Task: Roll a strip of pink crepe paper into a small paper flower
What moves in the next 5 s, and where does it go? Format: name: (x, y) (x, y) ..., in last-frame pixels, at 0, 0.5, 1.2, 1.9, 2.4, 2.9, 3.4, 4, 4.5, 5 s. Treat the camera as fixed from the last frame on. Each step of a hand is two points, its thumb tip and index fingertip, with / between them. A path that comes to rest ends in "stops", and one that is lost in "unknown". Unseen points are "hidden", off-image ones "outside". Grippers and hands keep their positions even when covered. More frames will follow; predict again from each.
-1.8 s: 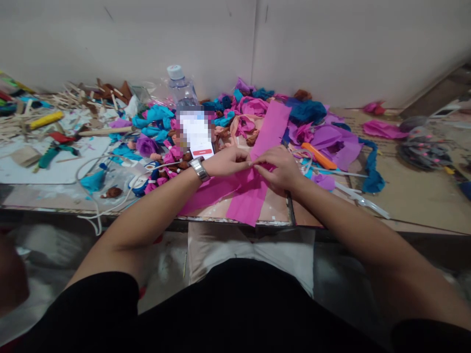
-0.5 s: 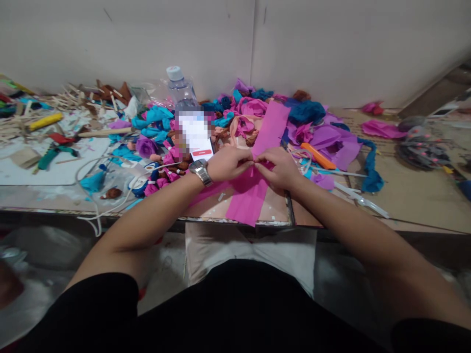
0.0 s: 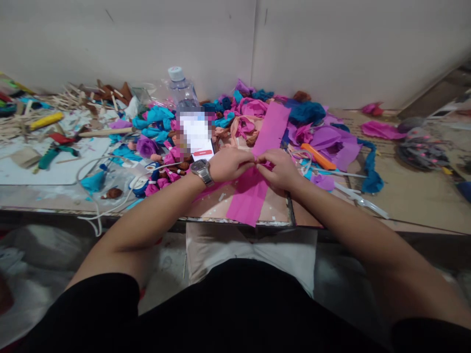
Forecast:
left hand: (252, 164)/(251, 167) (253, 165)/(252, 167) (253, 169)/(247, 170) (254, 167)/(250, 170) (256, 167)/(248, 169) (253, 165)/(250, 168) (250, 165)/(247, 168) (251, 167)/(246, 170) (242, 160)/(243, 164) (244, 162)/(244, 167)

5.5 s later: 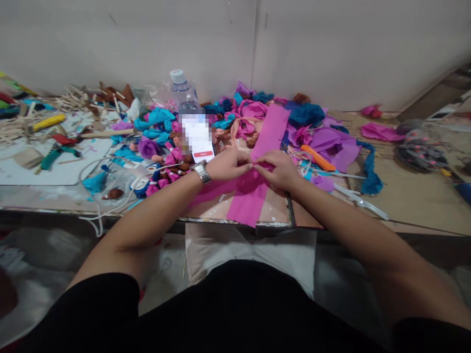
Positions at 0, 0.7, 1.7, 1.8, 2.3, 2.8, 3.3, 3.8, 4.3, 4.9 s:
pink crepe paper strip: (224, 186) (221, 188) (232, 183) (233, 183) (236, 184) stops
left hand: (253, 167)/(247, 172) (248, 170)/(247, 174) (244, 166)/(235, 169) (244, 167)/(235, 169) (246, 172)/(240, 176) (246, 173)/(248, 176) stops
right hand: (254, 167)/(254, 167) (254, 167)/(253, 167) (282, 147)/(273, 151) (283, 146)/(273, 149) (258, 166)/(252, 162) (252, 171)/(252, 170) stops

